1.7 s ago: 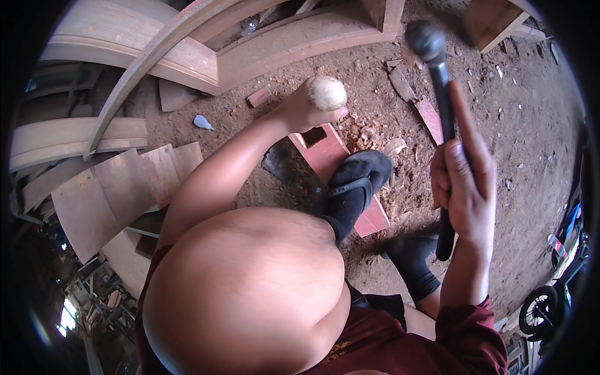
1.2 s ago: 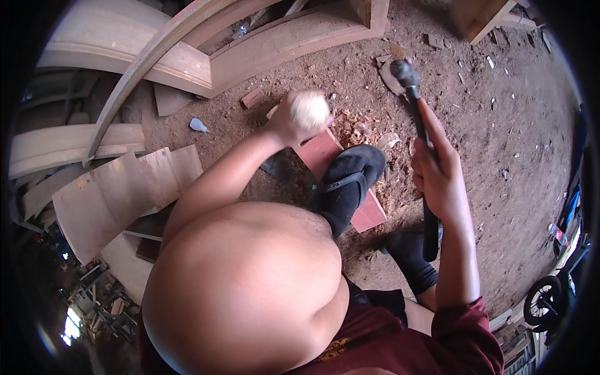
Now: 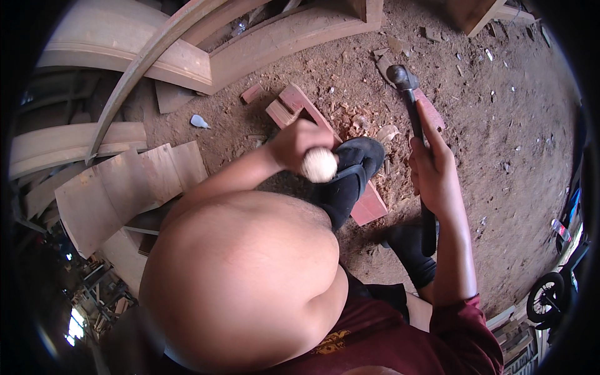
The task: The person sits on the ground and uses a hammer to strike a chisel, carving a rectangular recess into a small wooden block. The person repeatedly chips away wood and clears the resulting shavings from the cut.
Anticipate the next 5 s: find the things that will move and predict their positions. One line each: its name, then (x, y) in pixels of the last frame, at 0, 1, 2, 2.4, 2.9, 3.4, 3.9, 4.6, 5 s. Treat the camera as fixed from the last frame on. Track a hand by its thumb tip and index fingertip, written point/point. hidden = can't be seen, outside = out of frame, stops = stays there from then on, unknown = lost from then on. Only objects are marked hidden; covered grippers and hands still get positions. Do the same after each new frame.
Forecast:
ball-peen hammer with black handle: (416, 129) (416, 88) (428, 115) (442, 94) (322, 121) (402, 98) (369, 107) (413, 136) (390, 99)
chisel with frayed wooden handle: (315, 157) (286, 90) (251, 130) (296, 102) (286, 114) (273, 112) (288, 108) (267, 124) (297, 103)
left hand: (332, 160)/(325, 150) (307, 83)/(302, 95) (254, 116)/(257, 119) (315, 98)/(311, 109) (301, 103)/(298, 106) (290, 104)/(287, 110) (308, 105)/(305, 107) (287, 115)/(285, 123) (316, 100)/(312, 102)
right hand: (415, 144)/(416, 110) (416, 115)/(420, 66) (428, 141)/(436, 92) (421, 143)/(430, 76) (352, 164)/(333, 120) (403, 132)/(401, 79) (368, 157)/(360, 92) (413, 162)/(414, 120) (409, 149)/(404, 73)

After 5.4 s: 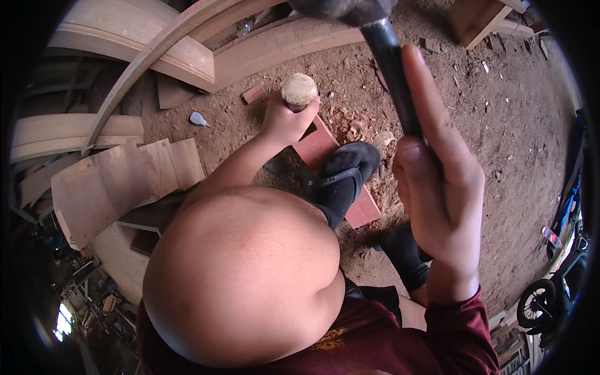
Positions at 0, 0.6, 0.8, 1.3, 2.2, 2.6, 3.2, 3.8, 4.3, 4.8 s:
ball-peen hammer with black handle: (400, 94) (333, 107) (323, 125) (376, 110) (346, 132) (339, 146) (400, 149) (327, 117) (372, 140) (408, 104)
chisel with frayed wooden handle: (298, 98) (292, 109) (289, 118) (282, 106) (298, 123) (303, 134) (265, 127) (294, 113) (259, 146) (296, 106)
left hand: (317, 100)/(314, 104) (314, 108)/(310, 102) (309, 111)/(307, 106) (302, 103)/(299, 111) (306, 115)/(298, 111) (318, 121)/(314, 118) (285, 118)/(284, 125) (314, 104)/(311, 105) (272, 134)/(273, 139) (313, 108)/(309, 109)
right hand: (400, 139)/(402, 55) (356, 150)/(341, 103) (349, 166)/(327, 126) (386, 142)/(379, 90) (362, 182)/(352, 132) (359, 180)/(347, 138) (399, 163)/(401, 131) (346, 149)/(329, 105) (373, 159)/(370, 122) (408, 140)/(408, 84)

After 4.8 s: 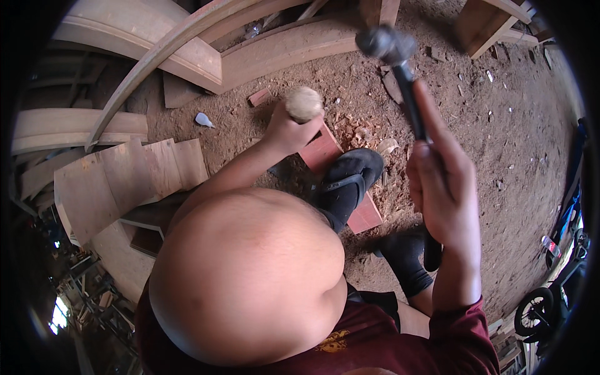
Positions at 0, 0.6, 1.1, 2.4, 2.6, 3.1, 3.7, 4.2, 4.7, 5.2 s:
ball-peen hammer with black handle: (414, 114) (335, 154) (413, 150) (413, 150) (417, 157) (421, 169) (408, 157) (366, 121) (422, 167) (409, 143)
chisel with frayed wooden handle: (302, 111) (299, 137) (281, 132) (314, 128) (259, 153) (287, 121) (255, 132) (308, 117) (263, 155) (318, 141)
left hand: (319, 114)/(315, 114) (320, 130)/(314, 128) (305, 129)/(299, 133) (328, 132)/(325, 127) (281, 144)/(281, 142) (304, 129)/(305, 126) (276, 123)/(272, 122) (325, 121)/(317, 113) (281, 144)/(281, 138) (331, 153)/(338, 146)
right hand: (413, 149)/(415, 94) (358, 191)/(348, 150) (408, 174)/(413, 137) (406, 171)/(416, 135) (411, 175)/(423, 140) (414, 183)/(424, 152) (404, 176)/(411, 142) (375, 165)/(373, 111) (420, 172)/(426, 156) (410, 143)/(425, 124)

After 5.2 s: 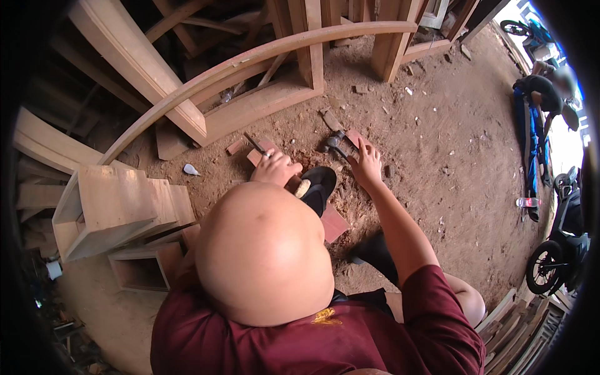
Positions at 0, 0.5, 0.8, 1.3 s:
chisel with frayed wooden handle: (279, 167) (290, 174) (224, 97) (270, 148)
left hand: (290, 174)/(294, 168) (283, 180)/(289, 170) (241, 115)/(246, 105) (279, 162)/(279, 157)
right hand: (351, 159)/(358, 141) (466, 225)/(467, 202) (427, 242)/(423, 210) (419, 245)/(409, 208)

